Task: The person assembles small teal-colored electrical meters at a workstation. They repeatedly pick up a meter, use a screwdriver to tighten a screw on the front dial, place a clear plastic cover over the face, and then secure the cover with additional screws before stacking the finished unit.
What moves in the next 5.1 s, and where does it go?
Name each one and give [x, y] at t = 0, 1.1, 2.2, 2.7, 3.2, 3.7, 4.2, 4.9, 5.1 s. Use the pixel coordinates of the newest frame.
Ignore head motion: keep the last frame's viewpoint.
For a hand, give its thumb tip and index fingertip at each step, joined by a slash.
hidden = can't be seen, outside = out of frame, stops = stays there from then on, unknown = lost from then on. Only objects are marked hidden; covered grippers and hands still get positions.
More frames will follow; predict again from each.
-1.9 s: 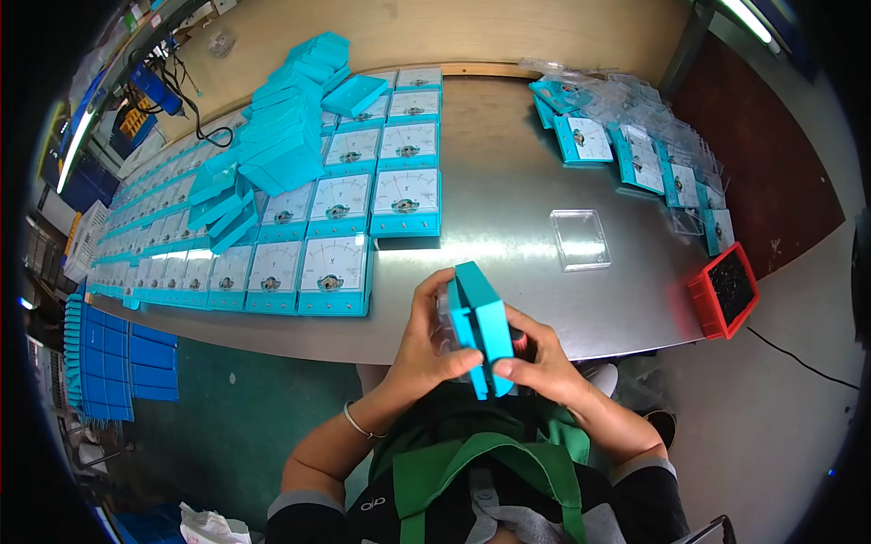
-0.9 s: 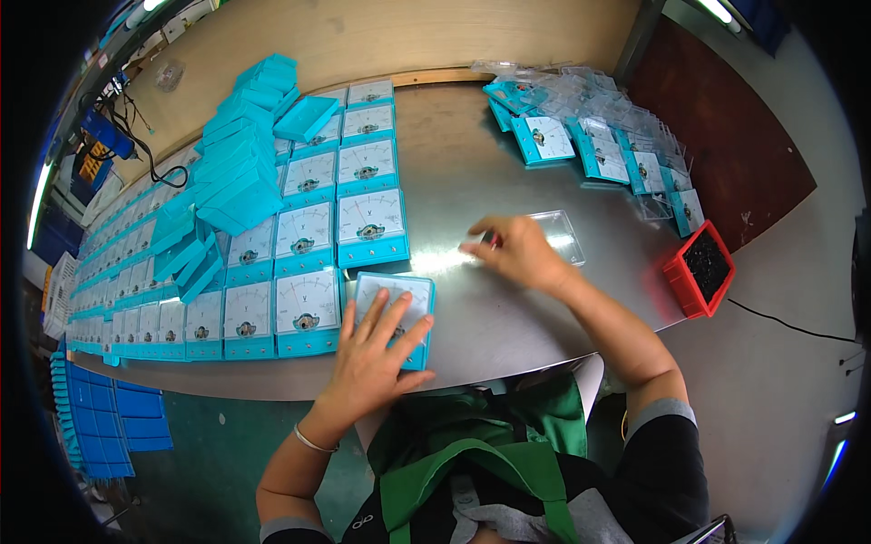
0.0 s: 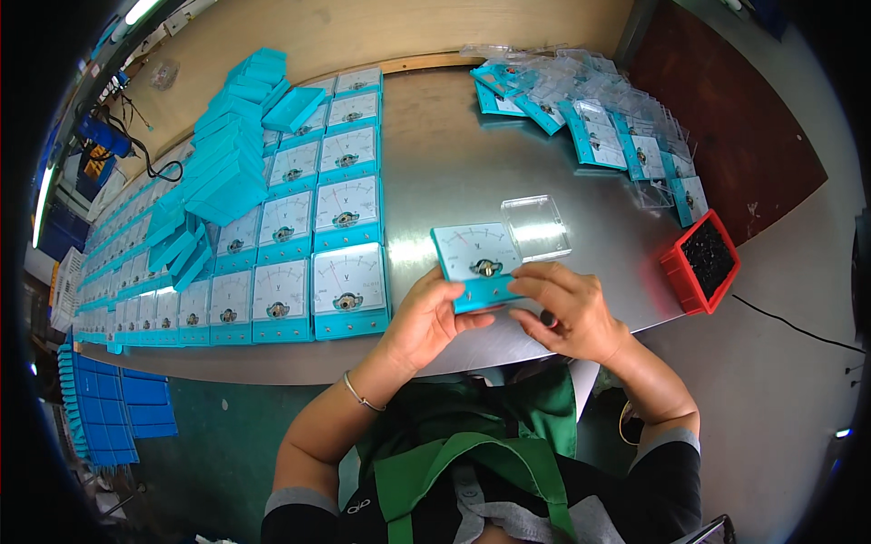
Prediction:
red-handled screwdriver: [548, 318] [574, 230] [568, 274] [594, 275] [620, 276] [530, 335] [518, 321] [547, 307] [549, 305]
teal voltmeter: [479, 264] [459, 333] [528, 368] [482, 379] [483, 384] [506, 383] [501, 382] [513, 382] [512, 380]
clear plastic cover: [536, 227] [536, 230] [513, 302] [483, 317] [485, 314] [500, 304] stops
left hand: [456, 278]/[477, 263] [456, 354]/[459, 336] [506, 389]/[519, 370] [466, 397]/[478, 372] [465, 403]/[480, 375] [488, 398]/[515, 369] [480, 403]/[511, 375] [487, 400]/[514, 371] [487, 399]/[513, 372]
right hand: [529, 308]/[519, 291] [551, 229]/[549, 214] [548, 277]/[544, 259] [691, 258]/[694, 251] [593, 283]/[592, 272] [511, 339]/[510, 330] [507, 335]/[511, 323] [534, 279]/[526, 270] [531, 285]/[523, 276]

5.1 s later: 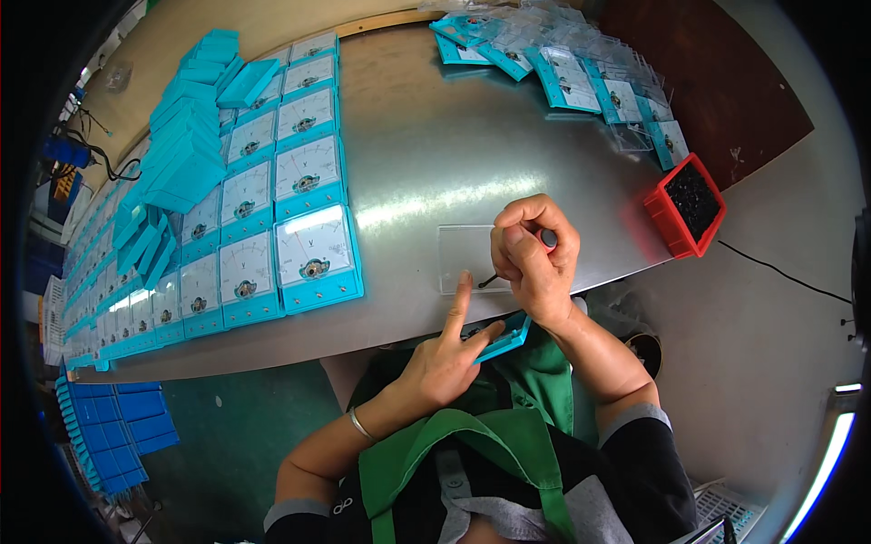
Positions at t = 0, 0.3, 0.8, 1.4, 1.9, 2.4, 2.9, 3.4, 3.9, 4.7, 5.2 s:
red-handled screwdriver: [531, 250] [526, 251] [508, 260] [517, 251] [514, 262] [510, 273] [507, 289] [508, 306] [349, 294] hidden hidden
teal voltmeter: [498, 336] [495, 335] [495, 336] [491, 342] [431, 296] [445, 285] [451, 289] [442, 298] [286, 252] [289, 332] [408, 314]
clear plastic cover: [475, 260] [475, 260] [476, 258] [475, 259] [484, 255] [439, 267] [453, 274] [442, 283] [277, 259] [267, 333] [385, 307]
teal back case: [248, 83] [248, 83] [248, 83] [248, 83] [248, 83] [248, 83] [248, 83] [248, 83] [248, 83] [273, 100] [476, 203]
left hand: [474, 359]/[498, 328] [472, 357]/[498, 328] [470, 359]/[496, 329] [460, 372]/[490, 341] [426, 323]/[427, 294] [378, 273]/[429, 269] [440, 307]/[450, 284] [434, 325]/[440, 296] [310, 294]/[237, 237] [295, 395]/[280, 268] [410, 352]/[395, 240]
right hand: [509, 230]/[499, 221] [511, 242]/[510, 222] [482, 263]/[495, 240] [497, 259]/[511, 238] [514, 286]/[500, 240] [478, 316]/[460, 255] [486, 326]/[467, 254] [483, 310]/[479, 326] [322, 320]/[336, 282] [294, 104]/[287, 102] [458, 179]/[463, 141]

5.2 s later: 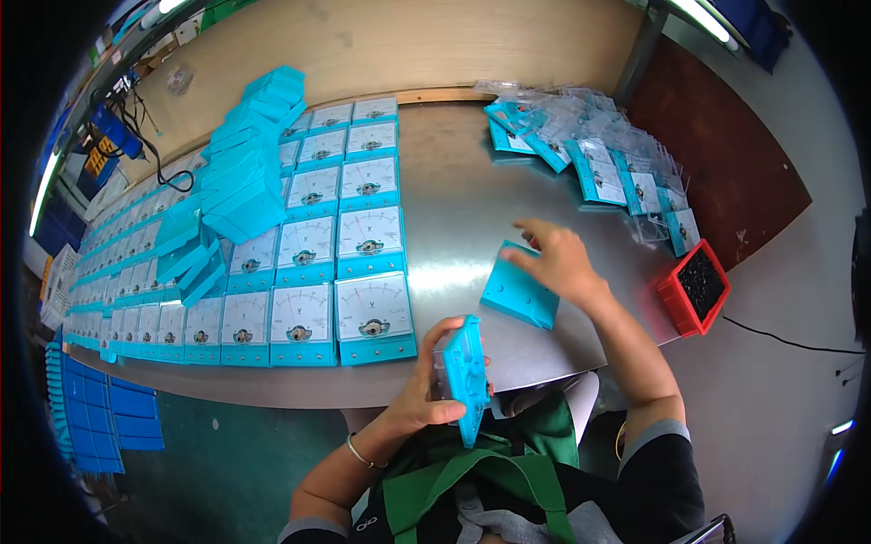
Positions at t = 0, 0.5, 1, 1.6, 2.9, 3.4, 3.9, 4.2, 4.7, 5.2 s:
red-handled screwdriver: hidden hidden [530, 359] hidden [589, 323] [600, 325] [581, 328] [573, 337] [562, 199] [559, 160]
teal voltmeter: [464, 378] [477, 353] [472, 363] [515, 321] [457, 204] stops
clear plastic cover: [444, 370] [460, 347] [455, 357] [505, 332] [456, 193] stops
teal back case: [521, 286] [524, 331] [496, 353] [526, 310] hidden hidden hidden hidden hidden hidden
teal voltmeter: [599, 173] [599, 173] [599, 173] [599, 173] [574, 258] [524, 334] [519, 342] [528, 353] [523, 347] [519, 346]
teal voltmeter: hidden hidden hidden hidden hidden [533, 147] [533, 147] [533, 147] [533, 147] [514, 137]
left hand: [467, 411]/[457, 313] [489, 379]/[455, 296] [487, 389]/[452, 302] [523, 362]/[516, 305] [525, 278]/[537, 279] [509, 349]/[509, 336] [507, 357]/[507, 346] [516, 372]/[515, 355] [505, 377]/[506, 352] [504, 391]/[505, 363]
right hand: [508, 263]/[515, 228] [543, 348]/[511, 304] [510, 387]/[497, 314] [518, 366]/[549, 308] [570, 322]/[575, 291] [626, 291]/[603, 292] [611, 300]/[592, 304] [597, 295]/[583, 307] [541, 196]/[545, 179] [526, 148]/[526, 135]

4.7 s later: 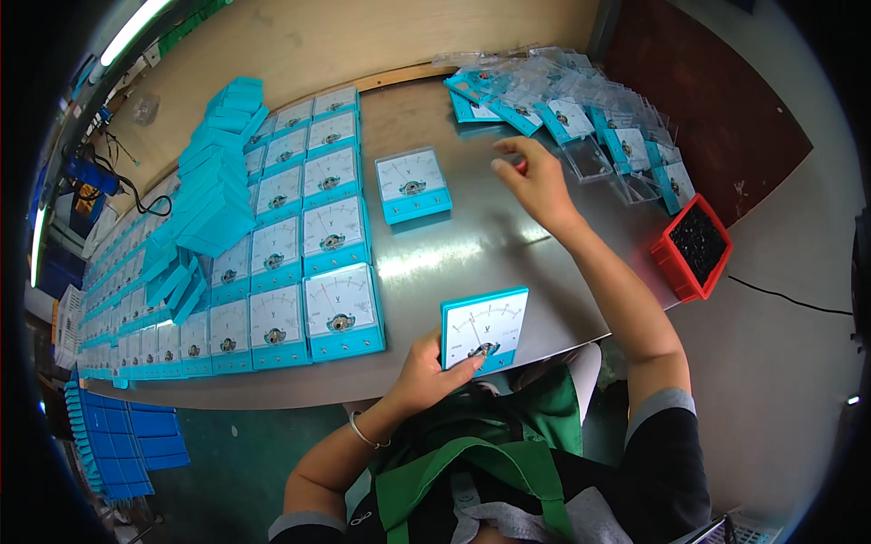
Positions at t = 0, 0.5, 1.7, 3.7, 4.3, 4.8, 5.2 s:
red-handled screwdriver: [520, 165] [525, 125] hidden [513, 332] [496, 311] [525, 298] [528, 301]
teal voltmeter: [483, 332] [477, 326] [481, 337] [489, 391] stops
teal voltmeter: [476, 110] [471, 107] [496, 199] stops
teal voltmeter: [471, 86] [477, 86] [541, 192] stops
left hand: [477, 362]/[477, 335] [478, 377]/[477, 346] [476, 364]/[474, 337] [483, 410]/[492, 383] stops
right hand: [497, 165]/[499, 147] [488, 117]/[486, 104] [585, 186]/[593, 182] [502, 339]/[496, 330] [499, 338]/[495, 322] [481, 295]/[480, 287] [504, 287]/[496, 279]

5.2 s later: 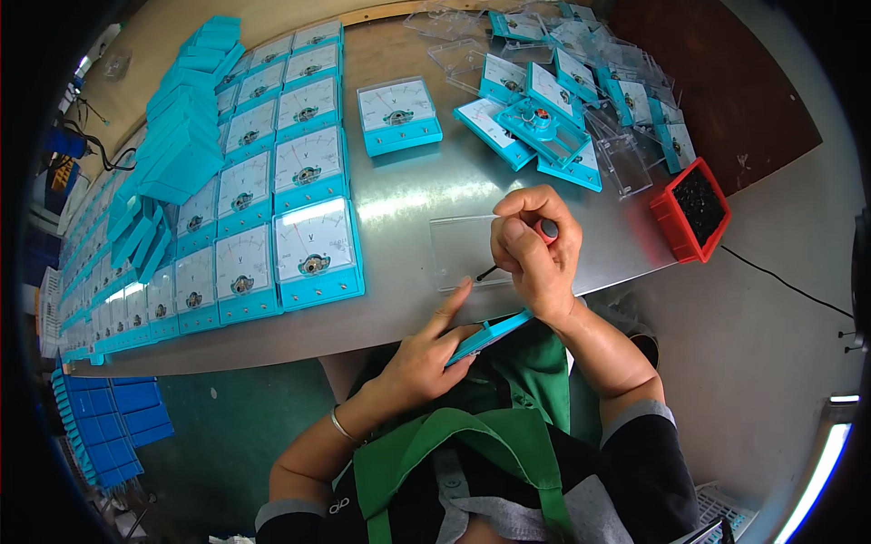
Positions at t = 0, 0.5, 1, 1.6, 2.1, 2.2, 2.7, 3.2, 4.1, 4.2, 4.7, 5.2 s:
red-handled screwdriver: [533, 239] [522, 250] [523, 260] [506, 277] [512, 288] [516, 286] [564, 282] [536, 307] [282, 178] [218, 168] [261, 188] [524, 272]
teal voltmeter: [489, 337] [483, 339] [422, 304] [448, 289] [456, 302] [462, 304] [454, 305] [447, 289] [353, 355] [336, 361] [302, 368] [337, 356]
clear plastic cover: [467, 252] [464, 249] [467, 249] [445, 268] [456, 284] [462, 288] [455, 292] [447, 276] [328, 353] [311, 359] [283, 368] [312, 353]
teal back case: hidden hidden hidden hidden hidden hidden hidden hidden [170, 179] [170, 179] [210, 208] [463, 189]
left hand: [471, 361]/[479, 333] [473, 363]/[484, 333] [425, 327]/[433, 298] [389, 273]/[439, 270] [396, 280]/[449, 281] [397, 281]/[452, 282] [452, 333]/[455, 294] [446, 320]/[452, 285] [379, 380]/[361, 260] [362, 389]/[352, 266] [342, 408]/[343, 277] [358, 389]/[360, 266]
right hand: [507, 221]/[498, 212] [482, 242]/[489, 236] [500, 275]/[484, 234] [478, 318]/[465, 257] [489, 329]/[467, 272] [491, 329]/[470, 273] [513, 294]/[510, 253] [509, 308]/[495, 321] [269, 187]/[247, 155] [215, 164]/[191, 135] [253, 191]/[255, 188] [509, 206]/[507, 213]

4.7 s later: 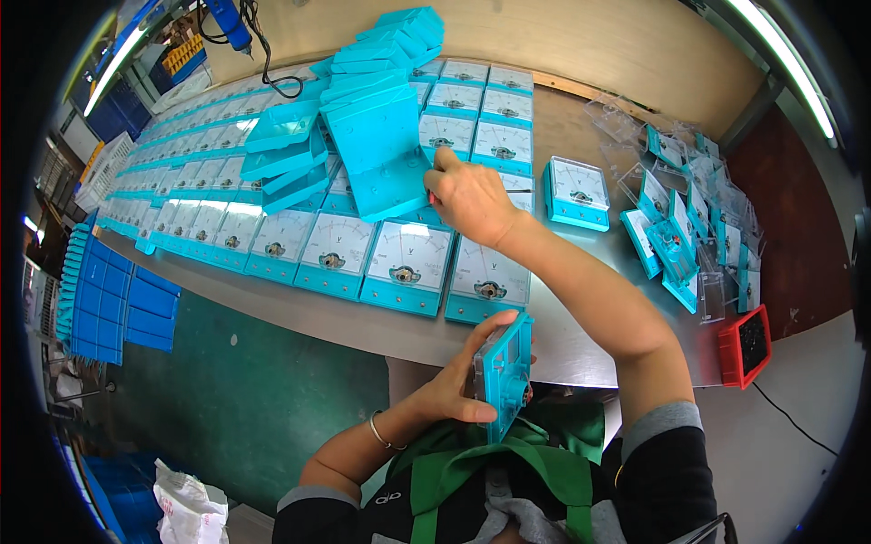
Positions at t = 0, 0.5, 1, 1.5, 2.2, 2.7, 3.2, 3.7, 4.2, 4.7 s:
red-handled screwdriver: [449, 196] [633, 357] hidden hidden [625, 375] [641, 367] [657, 284] [673, 356] [665, 353] [670, 362]
teal voltmeter: [506, 375] [534, 374] [572, 381] [594, 356] [616, 348] [607, 343] [591, 244] stops
clear plastic cover: [485, 370] [512, 364] [554, 370] [578, 343] [608, 342] [611, 333] [591, 232] stops
teal back case: [395, 186] [624, 281] [599, 307] [618, 344] [616, 349] hidden hidden hidden hidden hidden
teal voltmeter: [640, 243] [640, 243] [640, 243] [640, 243] [640, 243] [640, 243] [642, 240] [602, 334] [601, 364] [611, 375]
left hand: [492, 419]/[512, 311] [510, 408]/[531, 307] [547, 410]/[561, 318] [588, 378]/[570, 292] [604, 396]/[598, 299] [576, 393]/[610, 340] [561, 276]/[592, 245] [592, 329]/[599, 314] [591, 375]/[596, 357] [601, 391]/[603, 372]
right hand: [439, 195]/[444, 193] [642, 305]/[636, 309] [599, 342]/[612, 285] [633, 373]/[602, 327] [595, 403]/[622, 324] [625, 327]/[611, 329] [649, 274]/[656, 271] [658, 359]/[651, 341] [680, 339]/[671, 324] [687, 348]/[675, 336]

